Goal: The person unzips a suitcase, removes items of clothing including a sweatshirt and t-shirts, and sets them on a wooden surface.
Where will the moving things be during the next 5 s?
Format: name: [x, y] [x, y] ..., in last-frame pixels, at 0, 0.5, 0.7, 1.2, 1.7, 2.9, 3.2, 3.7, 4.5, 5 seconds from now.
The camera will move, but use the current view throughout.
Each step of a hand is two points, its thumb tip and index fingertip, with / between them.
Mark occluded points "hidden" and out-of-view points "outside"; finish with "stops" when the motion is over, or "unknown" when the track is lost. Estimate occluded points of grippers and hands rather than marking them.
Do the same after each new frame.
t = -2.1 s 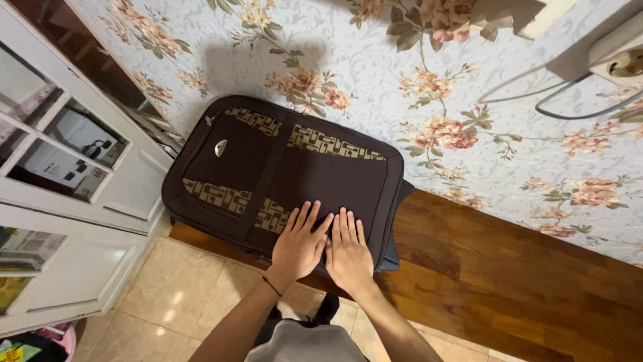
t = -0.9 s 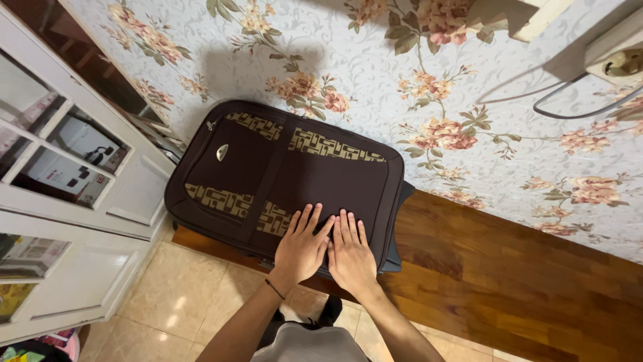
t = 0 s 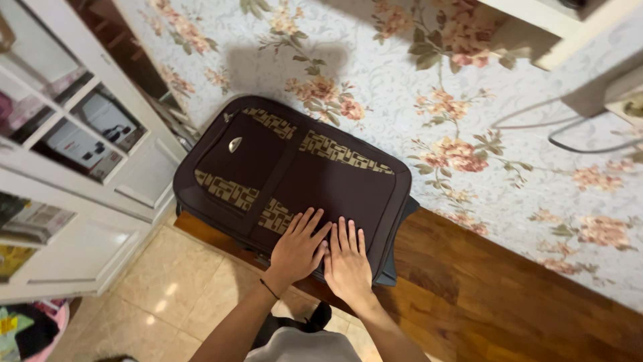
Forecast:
dark brown patterned suitcase: [295, 187] [299, 188] [294, 188] [291, 178] [283, 176] [294, 178] [294, 172] [284, 171] [278, 169] [277, 169]
left hand: [324, 243]/[328, 222] [302, 237]/[302, 217] [261, 208]/[259, 188] [209, 150]/[199, 133] [210, 151]/[203, 126] [265, 100]/[269, 101] [254, 93]/[257, 95] [223, 99]/[227, 99] [210, 115]/[214, 115] [206, 116]/[209, 115]
right hand: [327, 251]/[337, 226] [320, 252]/[334, 221] [299, 240]/[320, 210] [235, 202]/[270, 174] [238, 205]/[270, 187] [269, 99]/[284, 96] [264, 103]/[273, 94] [253, 98]/[267, 87] [175, 183]/[181, 149] [180, 218]/[197, 165]

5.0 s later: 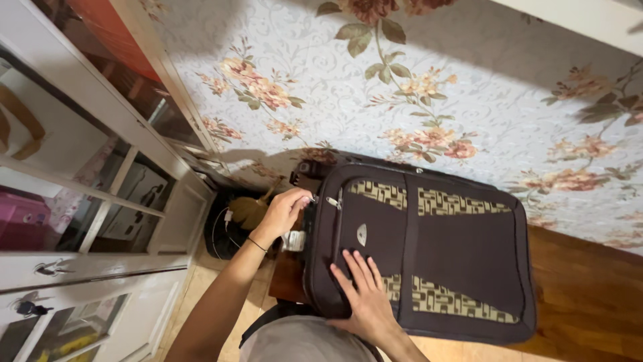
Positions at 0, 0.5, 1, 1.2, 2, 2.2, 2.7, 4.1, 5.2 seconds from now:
dark brown patterned suitcase: [416, 249] [420, 253] [429, 260] [431, 261] [421, 259] [419, 261] [416, 259] [422, 258] [413, 255]
left hand: [305, 198]/[308, 196] [303, 212]/[307, 209] [310, 235]/[313, 233] [310, 248]/[313, 245] [295, 281]/[300, 275] [293, 290]/[299, 284] [302, 315]/[305, 308] [307, 292]/[310, 294] [359, 320]/[366, 323]
right hand: [330, 325]/[333, 265] [328, 317]/[344, 261] [339, 321]/[354, 265] [342, 323]/[356, 267] [331, 329]/[327, 325] [324, 317]/[320, 313] [313, 302]/[303, 305] [347, 332]/[346, 325] [402, 343]/[400, 338]

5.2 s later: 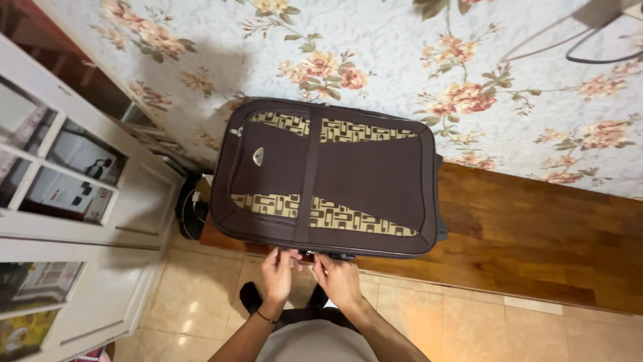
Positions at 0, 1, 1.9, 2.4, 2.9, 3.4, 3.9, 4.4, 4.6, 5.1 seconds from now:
dark brown patterned suitcase: [327, 178] [329, 178] [323, 176] [323, 177] [309, 175] [293, 173] [290, 175] [288, 171] [290, 171] [301, 168]
left hand: [286, 249]/[295, 251] [307, 253]/[311, 253] [338, 257]/[338, 251] [234, 191]/[204, 178] [215, 191]/[187, 179] [195, 188]/[171, 176] [289, 249]/[282, 239] [303, 252]/[301, 243] [305, 251]/[303, 243] [313, 243]/[310, 237]
right hand: [316, 260]/[316, 256] [338, 263]/[339, 260] [359, 264]/[362, 263] [436, 239]/[447, 229] [400, 236]/[418, 223] [383, 237]/[407, 220] [315, 266]/[322, 259] [323, 263]/[326, 268] [345, 264]/[348, 269] [378, 262]/[381, 268]

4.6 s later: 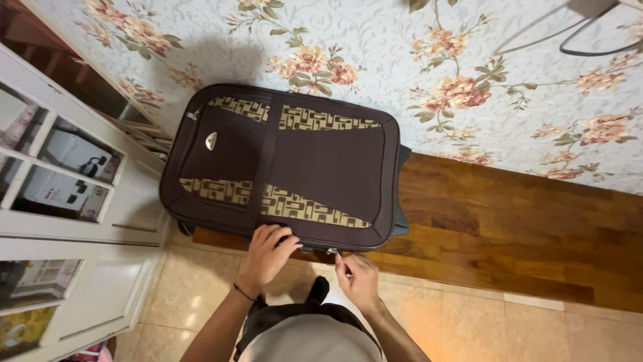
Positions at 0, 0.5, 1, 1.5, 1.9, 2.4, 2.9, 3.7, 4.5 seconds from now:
dark brown patterned suitcase: [281, 167] [295, 164] [299, 160] [296, 160] [290, 163] [299, 165] [318, 162] [323, 164] [318, 168]
left hand: [297, 246]/[295, 239] [305, 239]/[302, 233] [305, 236]/[302, 230] [308, 240]/[303, 233] [360, 255]/[359, 223] [386, 250]/[389, 220] [389, 249]/[392, 222] [387, 253]/[390, 225] [399, 247]/[388, 215]
right hand: [338, 259]/[341, 264] [371, 257]/[375, 263] [390, 251]/[395, 259] [404, 240]/[406, 244] [398, 245]/[398, 252] [405, 241]/[406, 243] [415, 222]/[419, 223] [419, 196]/[422, 196] [414, 130]/[414, 128]

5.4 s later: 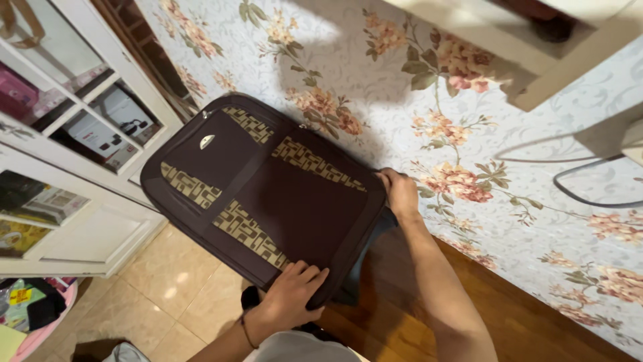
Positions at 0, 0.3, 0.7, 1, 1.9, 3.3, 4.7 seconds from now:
dark brown patterned suitcase: [265, 196] [263, 194] [267, 199] [257, 184] [243, 190] [226, 187] [265, 215]
left hand: [322, 308]/[327, 271] [302, 284]/[305, 258] [166, 172]/[152, 161] [169, 159]/[170, 155] [152, 170]/[151, 160] [188, 32]/[178, 14] [236, 124]/[223, 84]
right hand: [378, 173]/[380, 172] [402, 210]/[404, 205] [377, 279]/[385, 272] [365, 269]/[375, 267] [352, 293]/[355, 303] [430, 168]/[437, 170] [389, 211]/[397, 214]

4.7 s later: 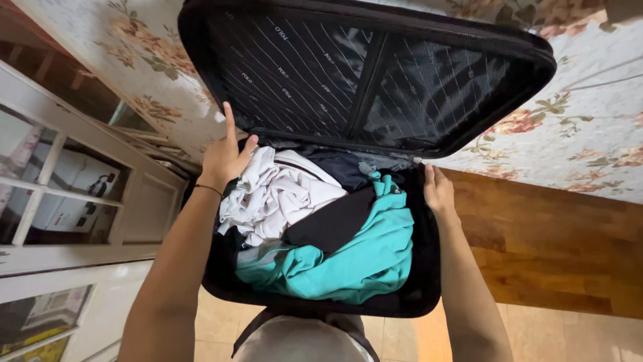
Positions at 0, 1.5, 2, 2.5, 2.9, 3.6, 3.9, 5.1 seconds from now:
teal sweatshirt: [357, 256] [429, 246] [392, 250] [394, 248] stops
black t-shirt: [332, 222] [333, 215] [345, 271] stops
white t-shirt: [278, 196] [278, 196] [278, 196] [288, 203] [300, 239] [287, 212] [276, 219] [262, 222]
navy blue garment: [340, 167] [340, 167] [340, 167] [340, 167] [340, 167] [341, 160] [337, 160] [380, 151]
left hand: [254, 140]/[222, 103] [284, 193]/[281, 178] [325, 217]/[312, 198] [225, 162]/[228, 166] [370, 317]/[370, 306] [245, 173]/[235, 142] [315, 208]/[310, 181] [362, 155]/[353, 117]
right hand: [429, 164]/[431, 164] [485, 260]/[487, 249] [397, 247]/[390, 222] [401, 243]/[396, 218] [366, 265]/[355, 234] [348, 169]/[359, 155] [377, 156]/[381, 151] [377, 227]/[410, 179]

